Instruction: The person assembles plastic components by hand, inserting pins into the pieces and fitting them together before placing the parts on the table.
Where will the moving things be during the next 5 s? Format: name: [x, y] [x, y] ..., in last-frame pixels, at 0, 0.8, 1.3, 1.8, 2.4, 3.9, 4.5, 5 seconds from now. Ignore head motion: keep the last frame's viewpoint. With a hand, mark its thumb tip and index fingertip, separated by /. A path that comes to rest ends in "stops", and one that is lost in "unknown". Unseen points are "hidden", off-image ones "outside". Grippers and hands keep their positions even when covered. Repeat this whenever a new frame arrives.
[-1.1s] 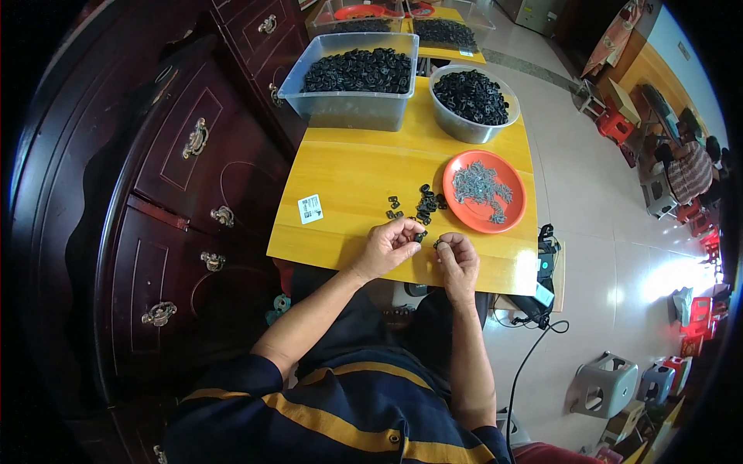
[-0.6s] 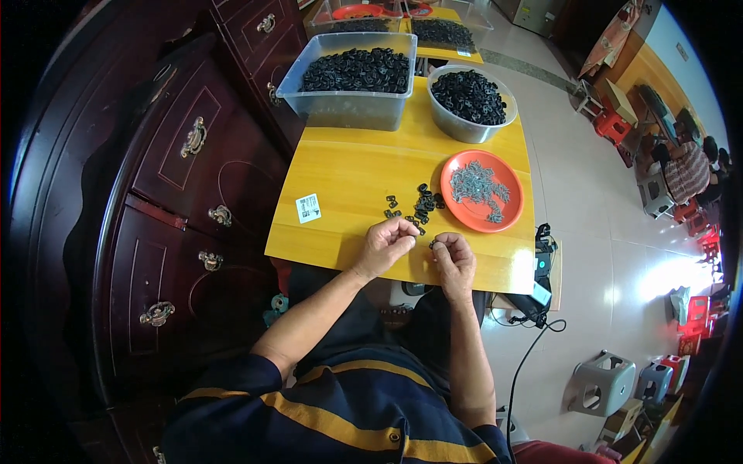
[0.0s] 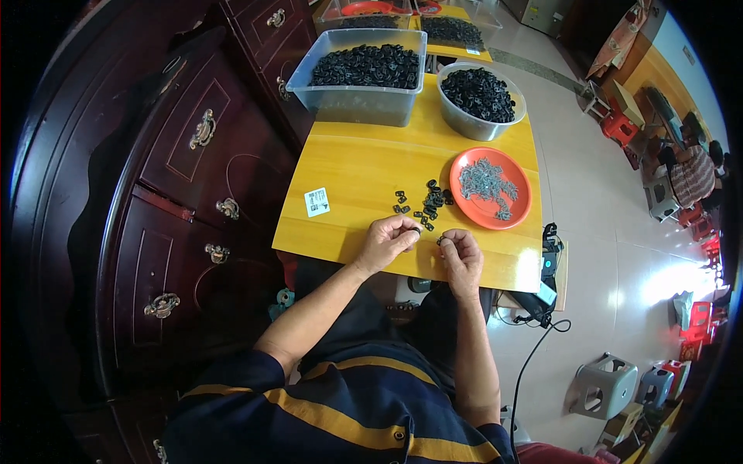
black plastic buckle frame: [416, 231] [426, 236] [429, 241] [429, 242] [428, 242] hidden hidden hidden
left hand: [416, 234]/[422, 231] [423, 244]/[429, 230] [426, 246]/[433, 233] [428, 251]/[438, 233] [430, 250]/[433, 232] [390, 136]/[392, 115] [461, 185]/[463, 183] [473, 197]/[470, 198]
right hand: [445, 241]/[445, 237] [441, 242]/[441, 239] [440, 243]/[440, 239] [435, 243]/[431, 244] [440, 237]/[432, 239] [459, 233]/[452, 237] [455, 238]/[454, 239] [453, 238]/[453, 239]

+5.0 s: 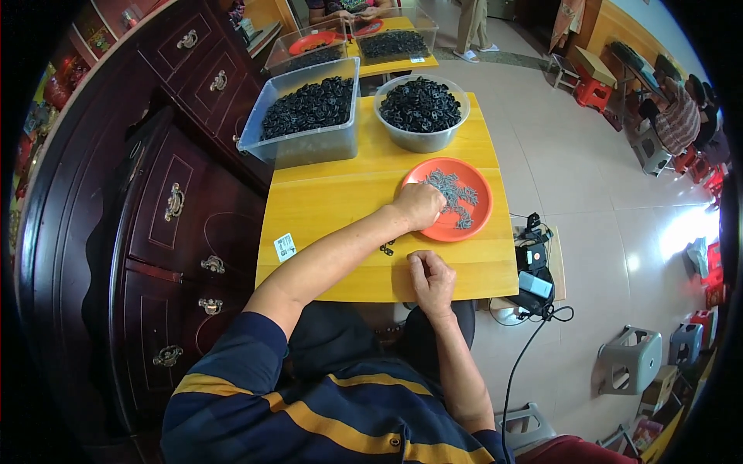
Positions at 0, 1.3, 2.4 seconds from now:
left hand: [435, 210]/[433, 212] [334, 240]/[334, 238] [332, 240]/[333, 237]
right hand: [415, 258]/[416, 259] [404, 223]/[408, 217] [411, 237]/[415, 233]

